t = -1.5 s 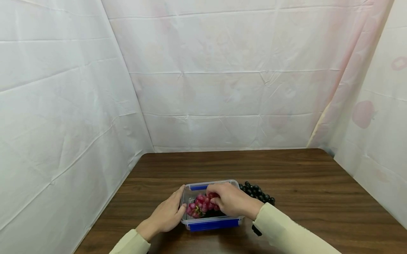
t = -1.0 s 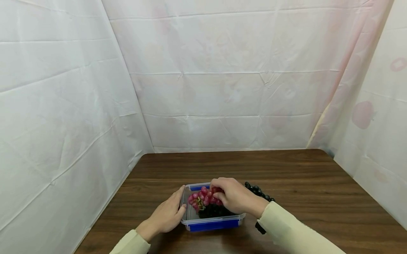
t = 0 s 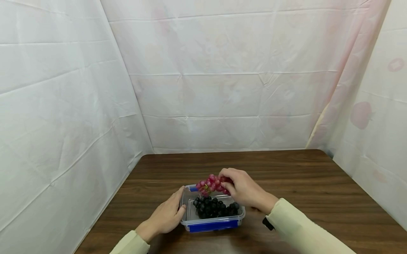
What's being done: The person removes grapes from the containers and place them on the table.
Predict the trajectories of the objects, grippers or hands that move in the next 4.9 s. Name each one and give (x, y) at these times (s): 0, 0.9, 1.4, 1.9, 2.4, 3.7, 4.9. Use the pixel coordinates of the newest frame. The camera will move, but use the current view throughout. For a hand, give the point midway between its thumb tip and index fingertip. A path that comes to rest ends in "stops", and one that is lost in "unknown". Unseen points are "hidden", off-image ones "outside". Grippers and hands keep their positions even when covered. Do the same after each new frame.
bunch of red grapes: (216, 185) (224, 176) (232, 172) (238, 170) (245, 169) (256, 170) (266, 172)
right hand: (219, 185) (229, 176) (237, 173) (243, 171) (249, 170) (261, 170) (271, 172)

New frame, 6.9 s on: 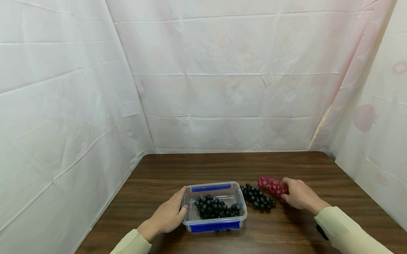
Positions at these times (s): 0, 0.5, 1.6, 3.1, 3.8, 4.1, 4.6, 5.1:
right hand: (282, 193) (280, 193) (267, 183) (239, 188) (230, 193) (227, 195) (221, 199) (217, 202)

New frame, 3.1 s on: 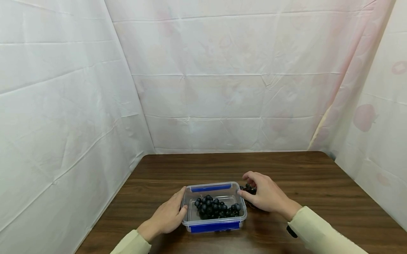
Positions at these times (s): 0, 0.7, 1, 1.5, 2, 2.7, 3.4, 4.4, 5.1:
right hand: (239, 188) (230, 193) (227, 195) (221, 199) (217, 203) (215, 205) (213, 206) (211, 209) (209, 209)

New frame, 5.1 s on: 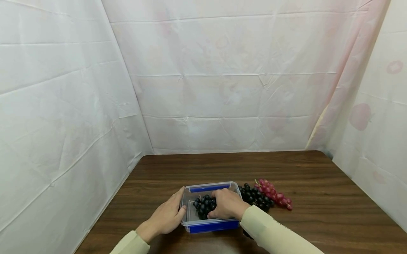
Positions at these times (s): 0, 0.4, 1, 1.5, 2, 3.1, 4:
large bunch of black grapes: (209, 207) (209, 207) (209, 207) (209, 206) (211, 200) (216, 191) (230, 189)
right hand: (207, 209) (208, 208) (207, 209) (208, 206) (207, 197) (211, 185) (223, 183)

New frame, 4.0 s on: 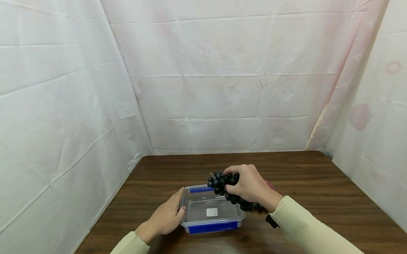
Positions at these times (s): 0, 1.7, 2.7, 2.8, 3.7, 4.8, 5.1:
large bunch of black grapes: (229, 190) (250, 197) (260, 203) (262, 204) (268, 213) (271, 225) (272, 225)
right hand: (223, 183) (246, 188) (255, 196) (256, 197) (261, 208) (264, 220) (266, 222)

